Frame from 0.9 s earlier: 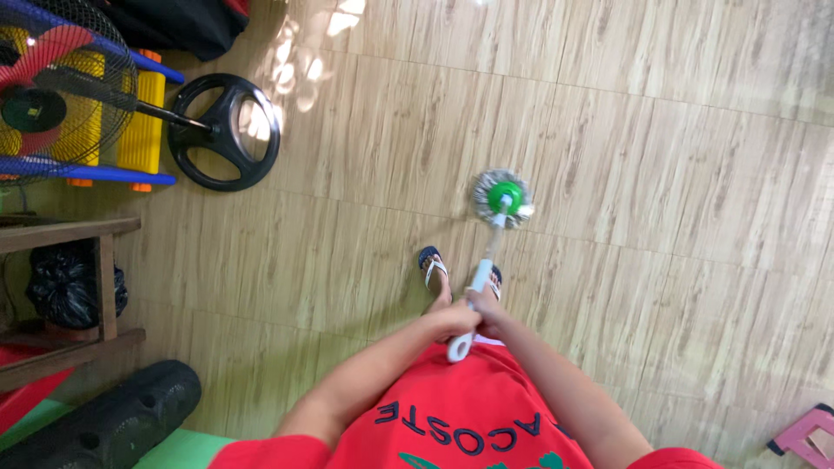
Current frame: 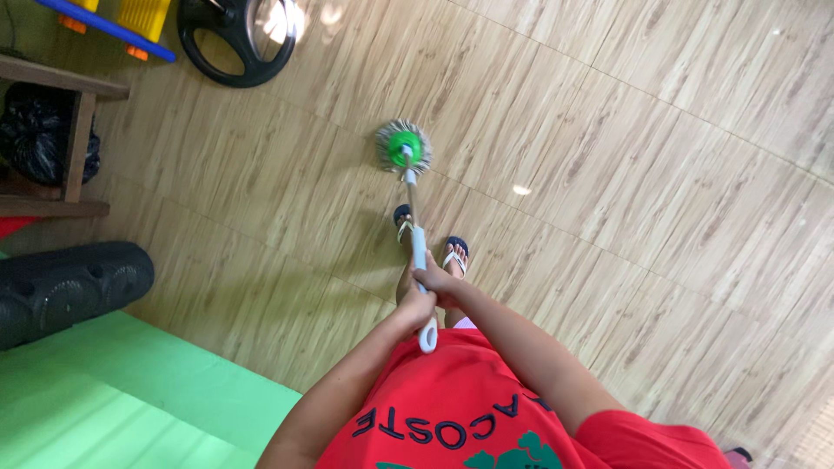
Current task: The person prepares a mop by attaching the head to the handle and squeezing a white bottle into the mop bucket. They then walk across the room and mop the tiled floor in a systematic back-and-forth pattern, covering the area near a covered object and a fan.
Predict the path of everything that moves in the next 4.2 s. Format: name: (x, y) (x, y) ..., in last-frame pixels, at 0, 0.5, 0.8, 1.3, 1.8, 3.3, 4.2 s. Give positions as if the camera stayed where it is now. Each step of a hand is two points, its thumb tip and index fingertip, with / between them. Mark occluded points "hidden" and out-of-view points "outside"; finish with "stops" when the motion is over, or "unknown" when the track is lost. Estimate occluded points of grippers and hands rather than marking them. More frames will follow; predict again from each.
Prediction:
spin mop with green head: (407, 155) (524, 240) (398, 240) (367, 283) (424, 314) (310, 412) (388, 434)
left hand: (430, 293)/(419, 261) (465, 330)/(467, 334) (365, 364)/(368, 361) (338, 406)/(344, 387) (346, 401)/(352, 406) outside outside
right hand: (411, 272)/(418, 246) (457, 308)/(480, 300) (358, 341)/(388, 315) (334, 372)/(353, 352) (353, 369)/(381, 357) outside/(317, 452) outside/(365, 468)

